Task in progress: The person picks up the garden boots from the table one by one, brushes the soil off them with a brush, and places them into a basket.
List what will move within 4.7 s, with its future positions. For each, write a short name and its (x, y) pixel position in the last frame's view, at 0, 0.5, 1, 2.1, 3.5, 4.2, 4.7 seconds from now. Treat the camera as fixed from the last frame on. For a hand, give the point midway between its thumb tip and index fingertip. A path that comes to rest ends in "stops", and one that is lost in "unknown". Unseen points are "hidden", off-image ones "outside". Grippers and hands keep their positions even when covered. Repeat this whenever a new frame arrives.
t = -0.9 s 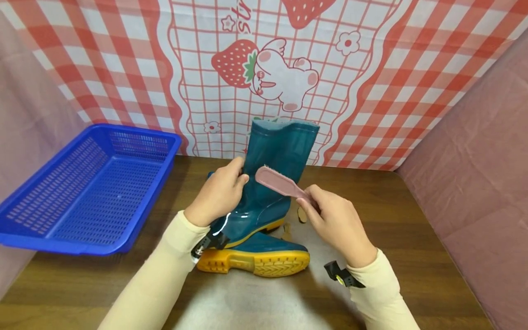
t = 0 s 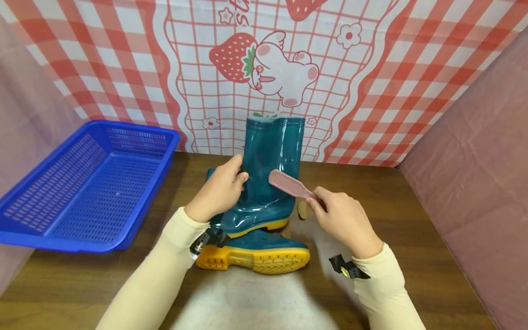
left hand: (252, 175) (253, 175) (251, 174) (248, 165) (263, 172) stops

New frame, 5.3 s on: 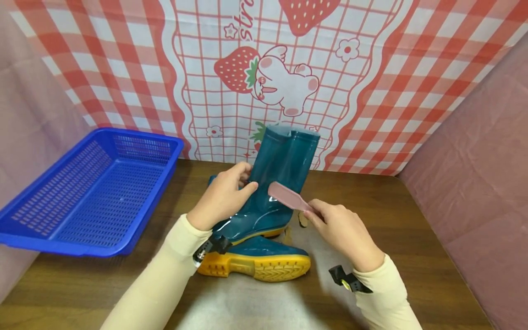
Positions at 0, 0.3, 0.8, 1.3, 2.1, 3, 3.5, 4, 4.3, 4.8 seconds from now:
teal rubber boot with yellow sole: (269, 189) (271, 189) (269, 188) (268, 187) (265, 188) (271, 188) (259, 168) (246, 151) (221, 141) (132, 118)
pink cleaning brush: (293, 199) (291, 193) (290, 199) (292, 200) (298, 199) (297, 187) (319, 166) (312, 174) (306, 182) (302, 184)
left hand: (262, 176) (262, 176) (261, 176) (262, 177) (262, 180) (260, 181) (248, 162) (229, 144) (199, 133) (105, 114)
right hand: (308, 213) (308, 206) (305, 208) (308, 206) (313, 209) (318, 206) (336, 191) (331, 196) (325, 200) (320, 202)

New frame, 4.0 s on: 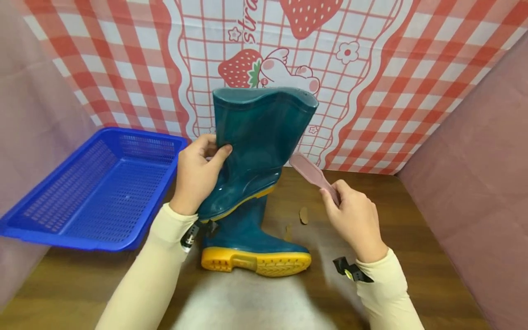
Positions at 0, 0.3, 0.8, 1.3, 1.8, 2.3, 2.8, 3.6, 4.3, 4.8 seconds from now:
teal rubber boot with yellow sole: (250, 150) (226, 141) (141, 119) (122, 145) (122, 156) (117, 158) stops
pink cleaning brush: (313, 173) (307, 181) (303, 182) (299, 184) (299, 186) (300, 187) (299, 184) (297, 187) stops
left hand: (233, 144) (204, 133) (115, 114) (99, 136) (88, 138) (176, 138) (225, 164) (220, 198) (225, 203) (227, 201)
right hand: (331, 194) (325, 198) (320, 200) (317, 202) (317, 203) (317, 203) (318, 200) (316, 202) stops

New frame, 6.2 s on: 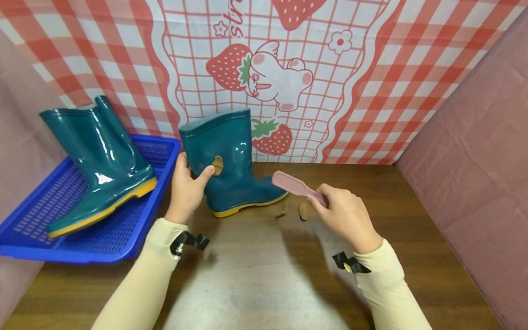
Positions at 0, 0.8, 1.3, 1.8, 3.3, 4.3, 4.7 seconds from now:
pink cleaning brush: (298, 187) (252, 179) (252, 179) (250, 179) (247, 182) stops
left hand: (212, 157) (225, 163) (219, 165) (212, 171) (217, 167) stops
right hand: (317, 200) (277, 191) (270, 190) (269, 191) (265, 194) stops

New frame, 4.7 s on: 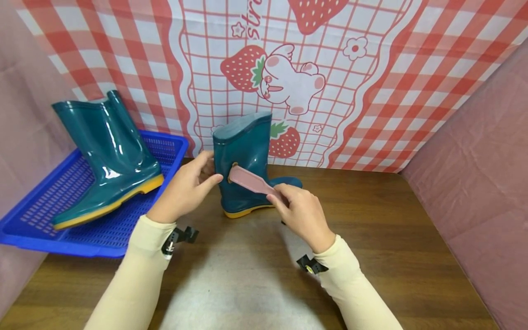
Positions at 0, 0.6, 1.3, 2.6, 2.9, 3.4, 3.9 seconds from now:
pink cleaning brush: (256, 182) (256, 184) (257, 183) (263, 176) (251, 189) (267, 183) (257, 185)
brown clump of soil: (232, 171) (233, 171) (233, 172) (234, 179) (234, 174) (242, 175) (239, 187)

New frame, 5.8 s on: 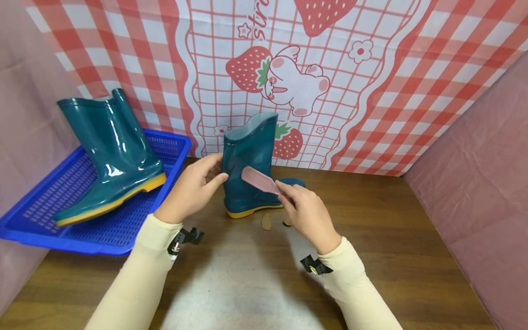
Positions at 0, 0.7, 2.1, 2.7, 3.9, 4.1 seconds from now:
teal rubber boot with yellow sole: (252, 169) (249, 169) (251, 171) (251, 167) (256, 166) (260, 159)
pink cleaning brush: (266, 182) (265, 182) (290, 180) (297, 179) (291, 183) (292, 185)
left hand: (235, 164) (233, 164) (235, 164) (222, 150) (266, 191) (278, 186)
right hand: (280, 189) (281, 194) (310, 197) (315, 196) (311, 199) (309, 199)

